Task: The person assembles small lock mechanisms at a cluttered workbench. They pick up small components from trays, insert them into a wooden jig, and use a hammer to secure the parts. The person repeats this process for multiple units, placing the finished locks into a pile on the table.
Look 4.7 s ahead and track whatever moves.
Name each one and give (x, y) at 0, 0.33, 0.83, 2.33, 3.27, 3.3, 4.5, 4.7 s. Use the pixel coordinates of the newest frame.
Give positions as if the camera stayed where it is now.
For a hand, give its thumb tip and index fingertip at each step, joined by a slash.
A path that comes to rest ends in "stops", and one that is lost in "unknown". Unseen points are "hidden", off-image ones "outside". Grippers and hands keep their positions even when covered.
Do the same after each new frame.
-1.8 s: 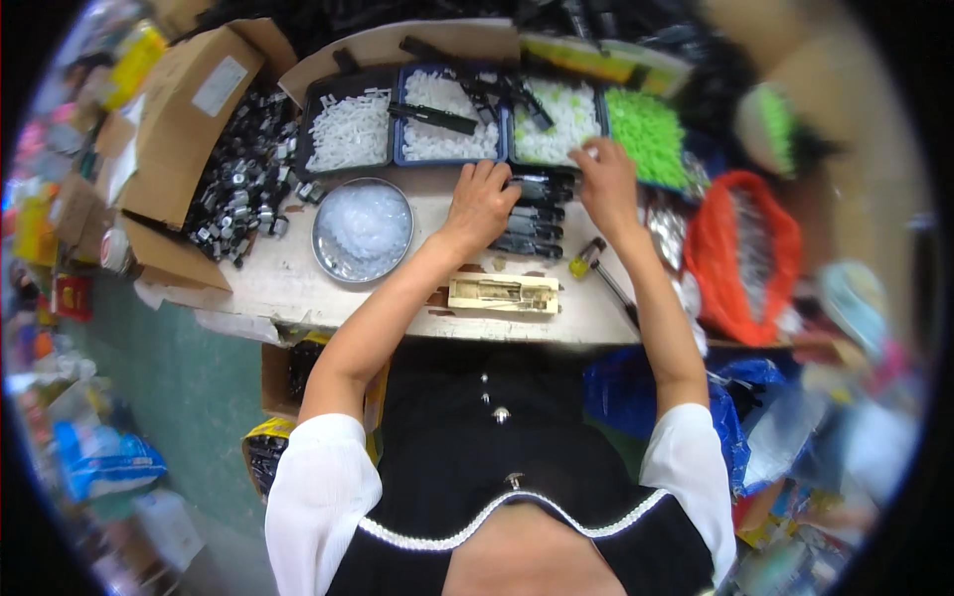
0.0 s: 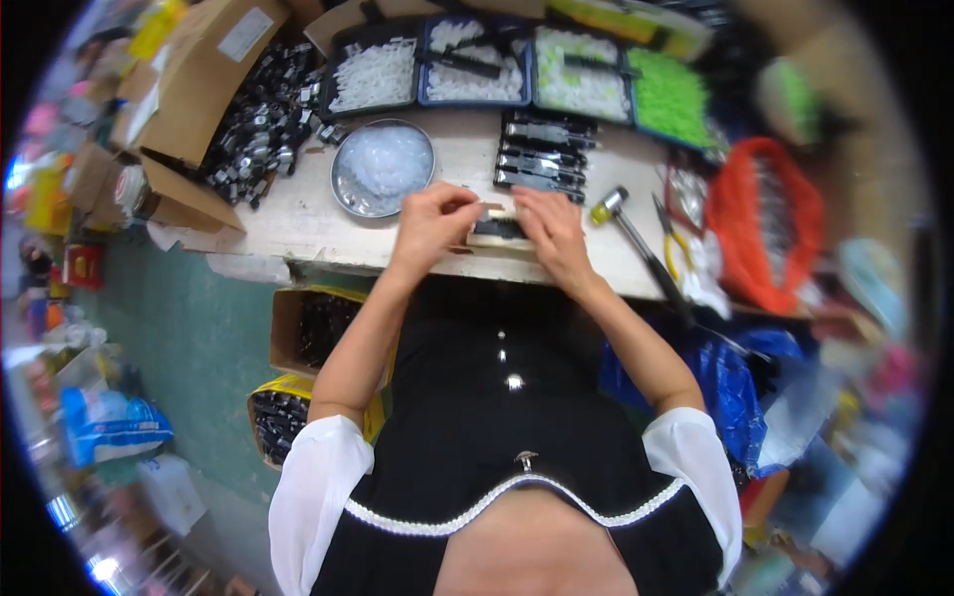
black lock body: (510, 228) (515, 228) (533, 232) stops
small white plastic piece: hidden hidden hidden (493, 81) (533, 217) (533, 217) (512, 206) (498, 199)
left hand: (473, 208)/(472, 201) (487, 222)/(483, 218) (476, 147)/(467, 136) (492, 87)/(496, 85) (536, 224)/(538, 193) (536, 224)/(538, 193) (513, 215)/(518, 200) (497, 207)/(496, 191)
right hand: (514, 229)/(512, 206) (519, 223)/(520, 215) (655, 179)/(655, 167) (687, 179)/(684, 171) (542, 202)/(541, 191) (541, 201)/(540, 191) (522, 211)/(527, 205) (527, 216)/(531, 213)

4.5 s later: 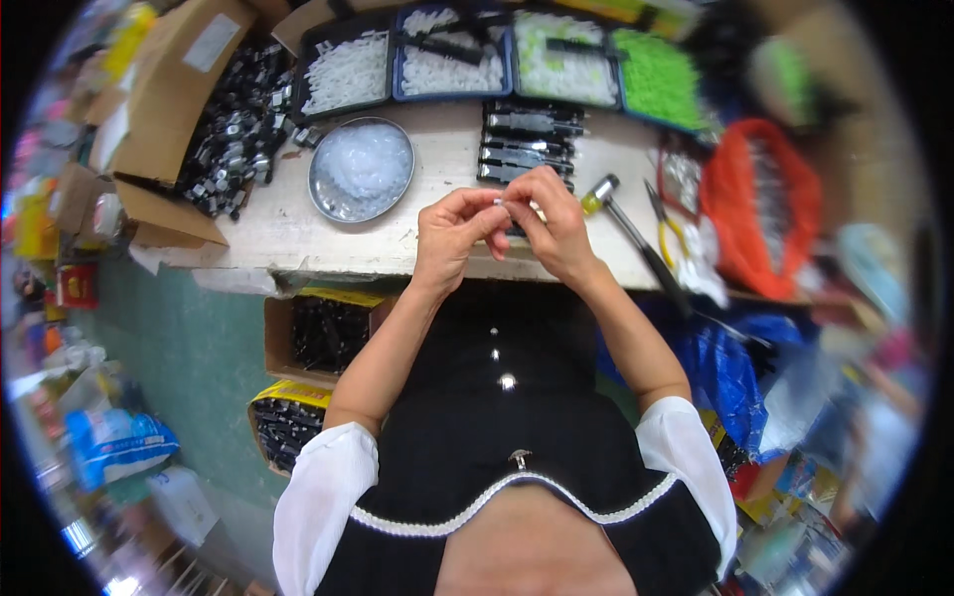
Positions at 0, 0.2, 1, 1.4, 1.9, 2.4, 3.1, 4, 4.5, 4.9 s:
white plastic wheel: hidden hidden hidden hidden (565, 45) (558, 201) (540, 223) (506, 225) hidden hidden
left hand: (499, 212)/(503, 195) (482, 203)/(480, 186) (507, 213)/(497, 199) (577, 83)/(564, 69) (565, 56)/(562, 54) (550, 197)/(555, 193) (531, 225)/(535, 218) (495, 238)/(498, 214) (519, 223)/(521, 205) (685, 133)/(686, 118)
right hand: (508, 207)/(513, 201) (514, 211)/(518, 207) (635, 172)/(636, 160) (681, 183)/(679, 180) (689, 181)/(680, 173) (589, 191)/(587, 186) (550, 209)/(544, 204) (517, 234)/(517, 227) (612, 200)/(613, 193) (678, 197)/(678, 188)

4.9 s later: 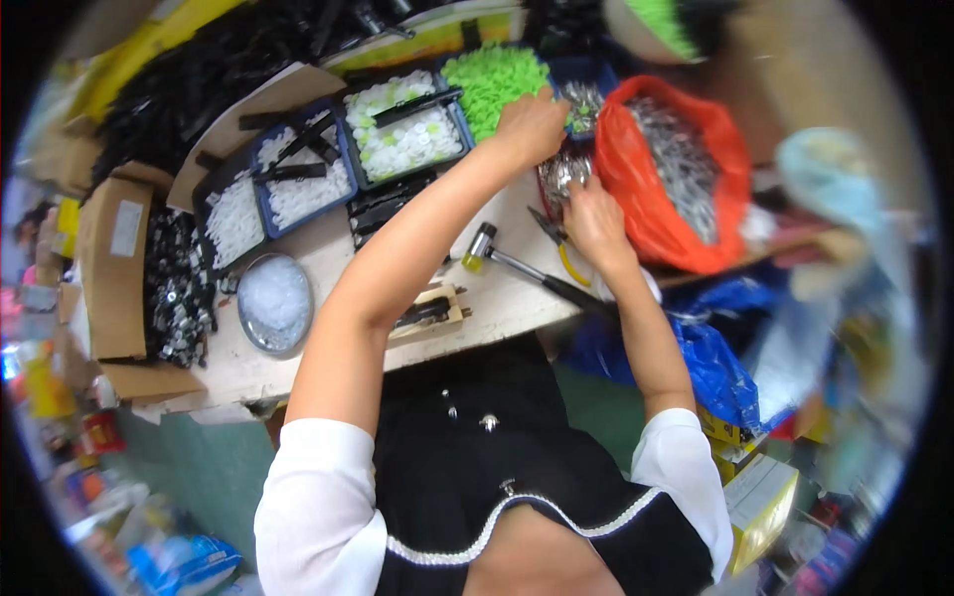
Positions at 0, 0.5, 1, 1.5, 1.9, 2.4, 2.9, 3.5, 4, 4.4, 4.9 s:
green plastic wheel: hidden hidden (499, 84) (439, 268) (424, 299) (420, 304) (412, 300) (404, 305) (404, 303) (399, 309) (407, 306)
left hand: (557, 135)/(554, 117) (503, 105)/(504, 107) (499, 75)/(501, 74) (434, 278)/(442, 255) (427, 307)/(428, 287) (429, 311)/(426, 294) (418, 308)/(416, 292) (394, 304)/(399, 296) (392, 310)/(394, 299) (407, 319)/(402, 295) (382, 314)/(377, 301)
right hand: (577, 203)/(576, 193) (568, 200)/(565, 196) (580, 194)/(571, 185) (468, 257)/(462, 250) (429, 284)/(427, 280) (428, 287)/(424, 283) (419, 290)/(419, 288) (415, 301)/(410, 294) (423, 305)/(418, 299) (418, 312)/(414, 306) (423, 308)/(420, 300)

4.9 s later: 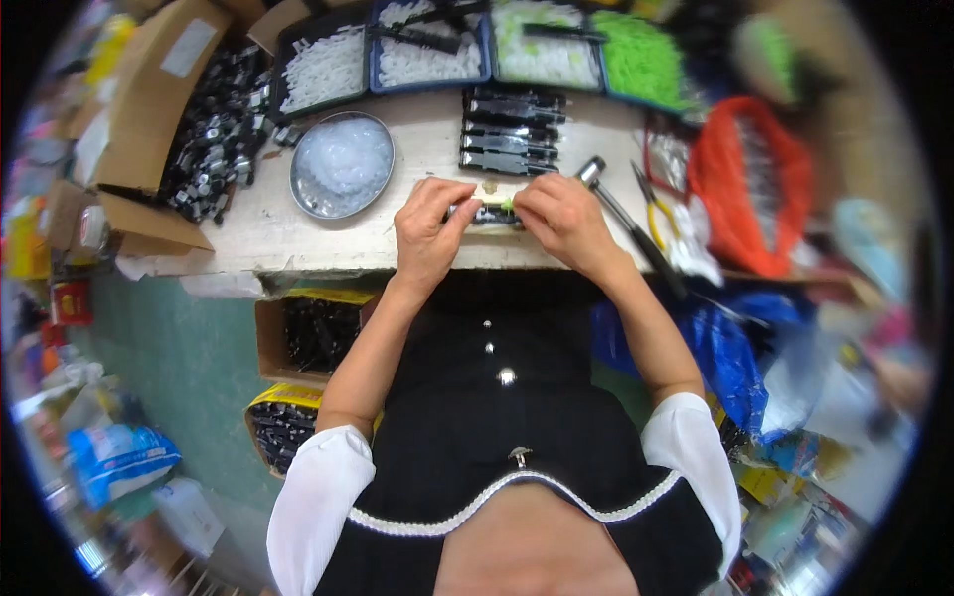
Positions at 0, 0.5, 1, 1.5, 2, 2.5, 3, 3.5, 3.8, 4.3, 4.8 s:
small white plastic peg: hidden hidden hidden hidden hidden hidden (296, 67) (327, 189) (325, 188) (360, 176) (444, 182)
flat metal strip: hidden hidden hidden hidden hidden hidden hidden hidden (720, 159) (552, 182) (485, 191)
left hand: (475, 206)/(477, 191) (486, 221)/(484, 215) (483, 221)/(485, 213) (492, 219)/(489, 204) (497, 224)/(495, 214) (342, 88)/(330, 84) (306, 62)/(303, 62) (335, 191)/(330, 186) (337, 186)/(332, 181) (357, 183)/(359, 171) (437, 185)/(443, 177)
right hand: (521, 213)/(522, 204) (508, 217)/(511, 213) (506, 214)/(505, 211) (614, 165)/(615, 160) (766, 198)/(775, 184) (757, 199)/(761, 196) (776, 188)/(778, 183) (750, 163)/(752, 149) (714, 165)/(714, 146) (565, 195)/(564, 177) (505, 202)/(501, 186)

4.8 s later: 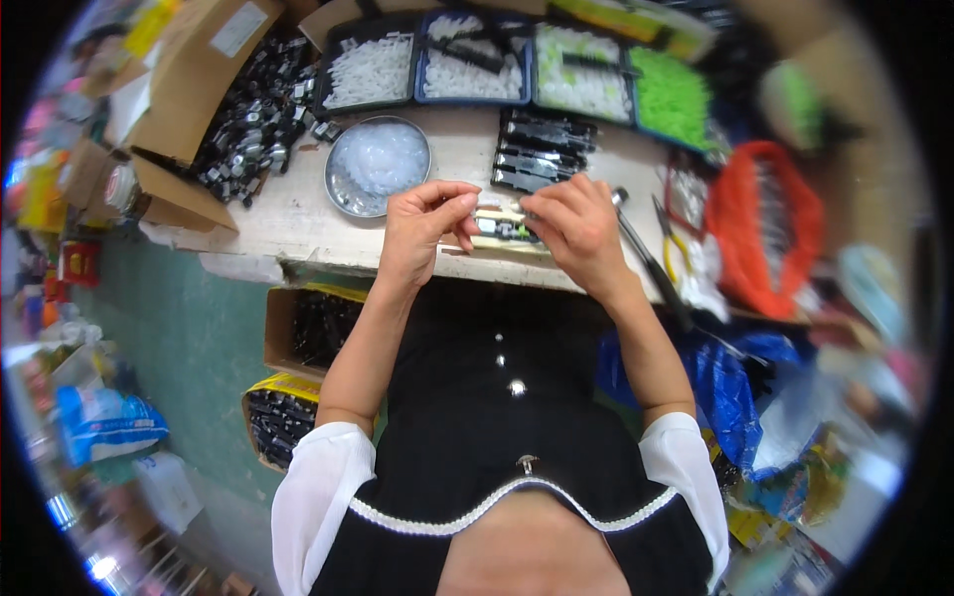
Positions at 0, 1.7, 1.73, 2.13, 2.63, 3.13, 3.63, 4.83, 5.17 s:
small white plastic peg: (477, 195) (520, 218) (521, 219) hidden hidden hidden hidden hidden hidden
flat metal strip: (514, 209) (538, 230) (539, 230) (554, 236) (553, 234) (547, 236) stops
left hand: (470, 197)/(476, 190) (518, 218)/(520, 215) (518, 218)/(520, 215) (517, 212)/(516, 207) (518, 241)/(516, 219) (518, 239)/(517, 219) (519, 239)/(515, 227) (517, 246)/(515, 240) (517, 246)/(515, 241)
right hand: (531, 221)/(530, 205) (560, 245)/(556, 233) (561, 246)/(558, 233) (573, 244)/(574, 233) (579, 234)/(577, 233) (566, 237)/(567, 231) (563, 240)/(565, 236) (591, 73)/(588, 65) outside

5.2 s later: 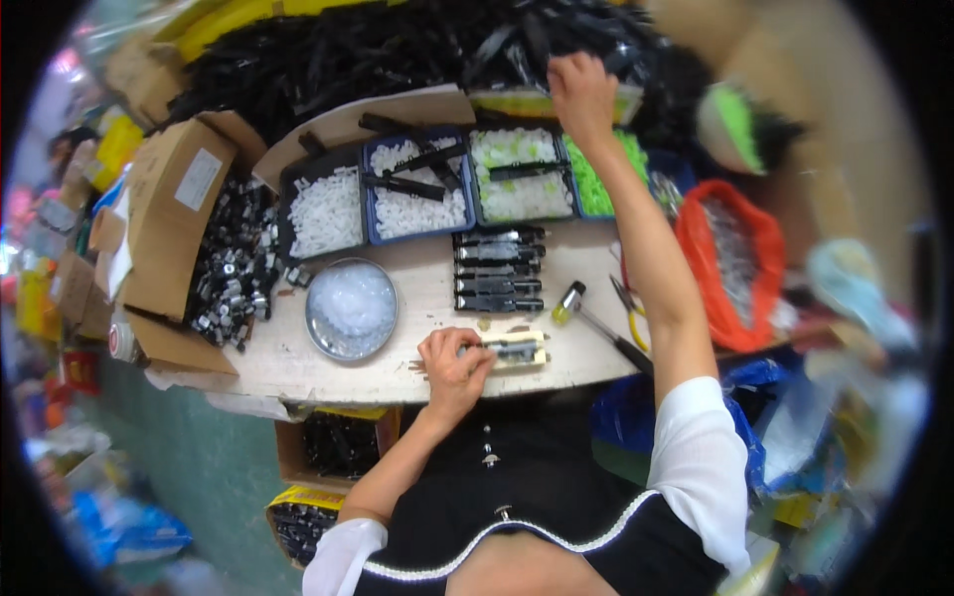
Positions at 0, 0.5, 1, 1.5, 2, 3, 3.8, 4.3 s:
small hammer with yellow face: (605, 332) (605, 332) (605, 332) (605, 332) (604, 328) (584, 367) (548, 355) (522, 352)
left hand: (491, 358)/(488, 356) (492, 357)/(488, 353) (466, 362)/(444, 327) (469, 361)/(455, 325) (463, 360)/(486, 341) (454, 353)/(498, 348) (458, 353)/(467, 303) (435, 368)/(409, 329)
right hand: (551, 76)/(551, 68) (570, 46)/(577, 34) (496, 353)/(493, 331) (485, 358)/(480, 339) (580, 316)/(584, 295) (544, 352)/(549, 339) (509, 344)/(502, 329) (479, 343)/(475, 330)

